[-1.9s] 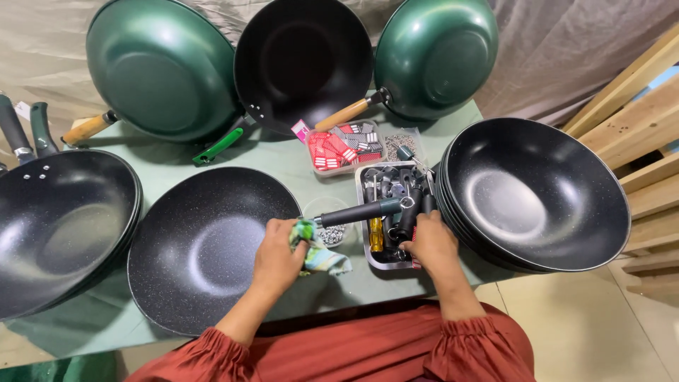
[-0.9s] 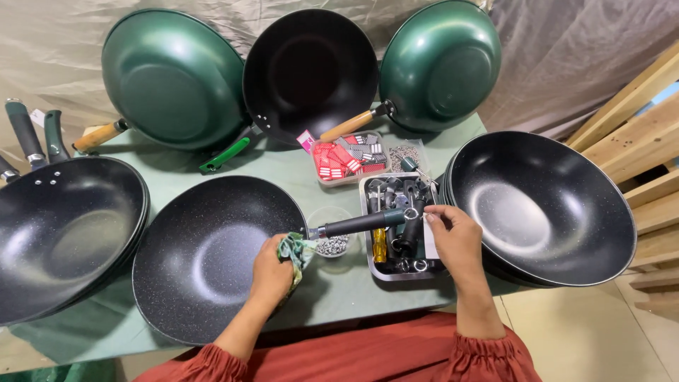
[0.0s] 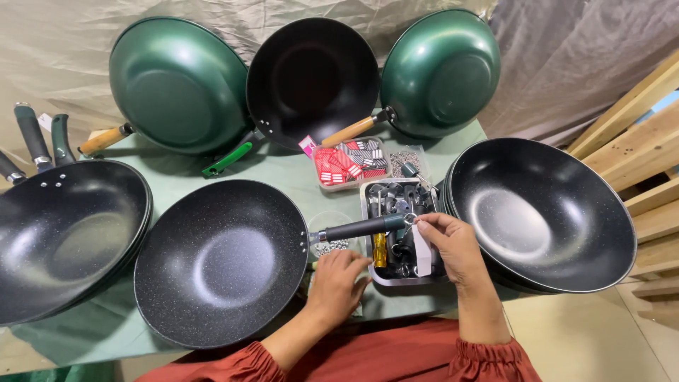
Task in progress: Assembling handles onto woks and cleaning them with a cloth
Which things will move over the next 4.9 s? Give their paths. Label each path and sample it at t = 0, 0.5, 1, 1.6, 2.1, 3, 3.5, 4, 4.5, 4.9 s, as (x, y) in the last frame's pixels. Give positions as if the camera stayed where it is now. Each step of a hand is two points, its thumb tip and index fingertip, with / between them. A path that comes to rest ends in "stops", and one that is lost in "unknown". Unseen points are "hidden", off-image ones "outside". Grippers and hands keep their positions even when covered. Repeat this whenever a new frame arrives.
left hand: (370, 279)/(369, 260) (396, 244)/(400, 242) (404, 243)/(407, 243) (411, 229)/(404, 236) (413, 218)/(409, 225) (415, 220)/(411, 227) (413, 215)/(409, 225) (405, 216)/(401, 221) (411, 219)/(407, 219) (410, 218)/(410, 218)
right hand: (418, 226)/(416, 222) (405, 230)/(405, 229) (417, 230)/(416, 228) (412, 226)/(410, 220) (408, 231)/(406, 224) (407, 232)/(404, 225) (405, 233)/(404, 226) (410, 232)/(412, 214) (412, 225)/(409, 218) (413, 223)/(413, 213)

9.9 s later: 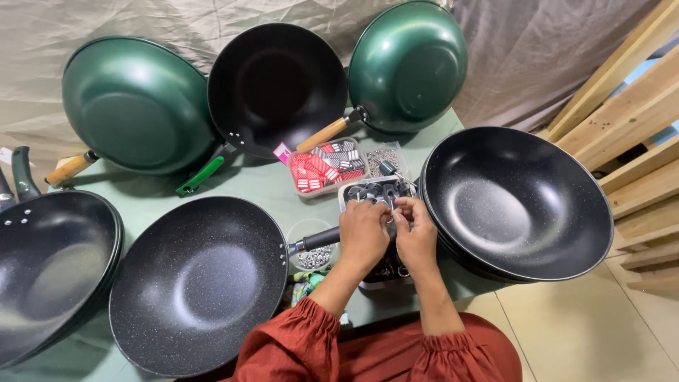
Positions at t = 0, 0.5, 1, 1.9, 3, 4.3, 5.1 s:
green wok with speckled black interior and dark handle: (198, 286) (198, 286) (198, 286) (198, 286) (198, 286) (189, 292) (184, 312)
green patterned cloth: (306, 285) (306, 285) (306, 285) (306, 285) (306, 285) (223, 377) (155, 347)
left hand: (384, 218)/(387, 217) (381, 216)/(380, 218) (380, 217)/(380, 219) (380, 241)/(377, 236) (358, 255)/(356, 246) outside/(207, 341) (138, 319)/(127, 294)
right hand: (396, 214)/(397, 203) (389, 217)/(387, 213) (391, 217)/(387, 215) (381, 240)/(392, 204) (391, 232)/(398, 209) (336, 242)/(332, 228) (354, 232)/(351, 220)

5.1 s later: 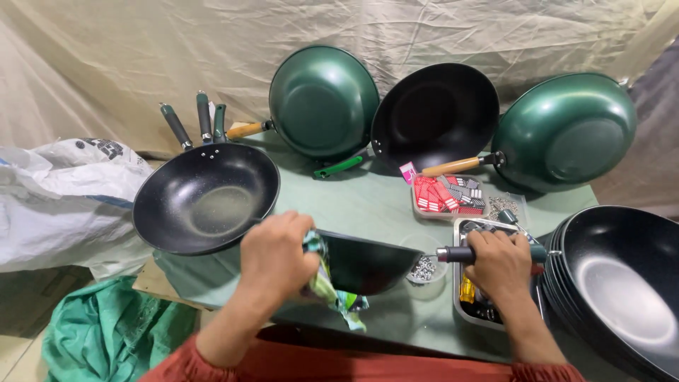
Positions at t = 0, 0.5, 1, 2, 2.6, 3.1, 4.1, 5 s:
green wok with speckled black interior and dark handle: (345, 262) (354, 231) (357, 243) (353, 248) (349, 248) (350, 246) (351, 244) (354, 235)
green patterned cloth: (327, 278) (348, 193) (348, 192) (312, 204) (341, 250) (386, 192) (288, 259) (408, 212)
left hand: (308, 254)/(308, 232) (343, 153)/(344, 154) (328, 202)/(323, 181) (322, 211)/(307, 198) (378, 301)/(359, 258) (403, 212)/(394, 196) (310, 268)/(278, 260) (416, 254)/(419, 222)
right hand: (473, 260)/(475, 247) (470, 271)/(458, 256) (464, 274)/(459, 271) (459, 274)/(455, 266) (456, 273)/(452, 267) (457, 272)/(454, 261) (457, 270)/(451, 263) (452, 270)/(447, 255)

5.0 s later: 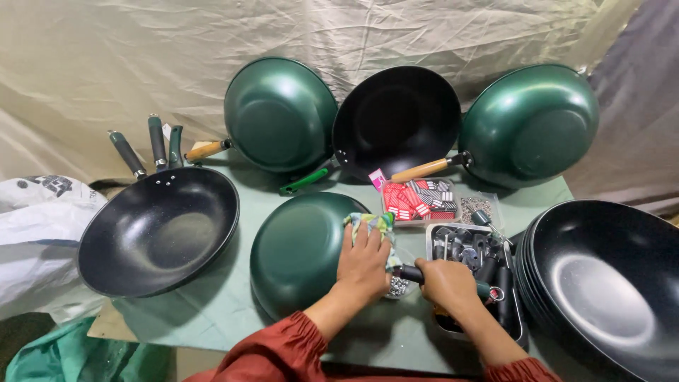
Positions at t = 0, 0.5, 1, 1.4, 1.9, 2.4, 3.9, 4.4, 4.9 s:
green wok with speckled black interior and dark handle: (317, 261) (323, 263) (314, 284) (315, 277) (320, 260) (320, 261) (316, 257) stops
green patterned cloth: (373, 230) (343, 187) (293, 207) (244, 252) (274, 282) (349, 246) (387, 239) (384, 236) (436, 254)
white paper hang tag: hidden hidden hidden hidden hidden hidden (482, 313) (466, 301) (473, 298)
left hand: (387, 273)/(387, 239) (348, 190)/(339, 186) (299, 208)/(284, 209) (248, 256)/(235, 264) (317, 305)/(277, 288) (358, 303)/(363, 255) (399, 257)/(398, 255) (394, 254)/(398, 251) (446, 260)/(435, 233)
right hand: (426, 286)/(420, 269) (429, 286)/(425, 269) (427, 290)/(422, 274) (426, 285)/(420, 271) (431, 284)/(424, 278) (430, 285)/(425, 277) (460, 299)/(468, 281) (473, 262)/(486, 261) (515, 271)/(483, 262)

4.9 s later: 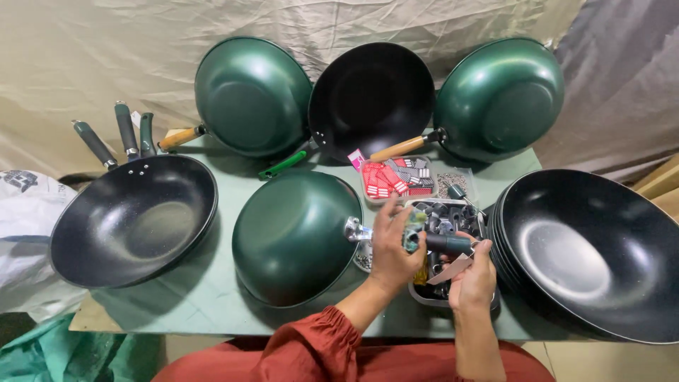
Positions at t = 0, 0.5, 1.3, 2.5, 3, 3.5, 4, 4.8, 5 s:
green patterned cloth: (413, 228) (429, 238) (441, 234) (402, 234) (418, 233) (435, 238) (408, 232) (412, 231) (418, 228)
left hand: (422, 234)/(411, 208) (450, 250)/(443, 232) (462, 258)/(452, 222) (419, 246)/(415, 220) (434, 257)/(425, 226) (447, 255)/(443, 228) (424, 250)/(420, 225) (416, 247)/(422, 227) (407, 241)/(418, 226)
right hand: (488, 241)/(459, 235) (501, 248)/(458, 237) (486, 241)/(456, 235) (483, 244)/(453, 239) (485, 246)/(456, 239) (483, 247)/(456, 242) (479, 246)/(453, 241) stops

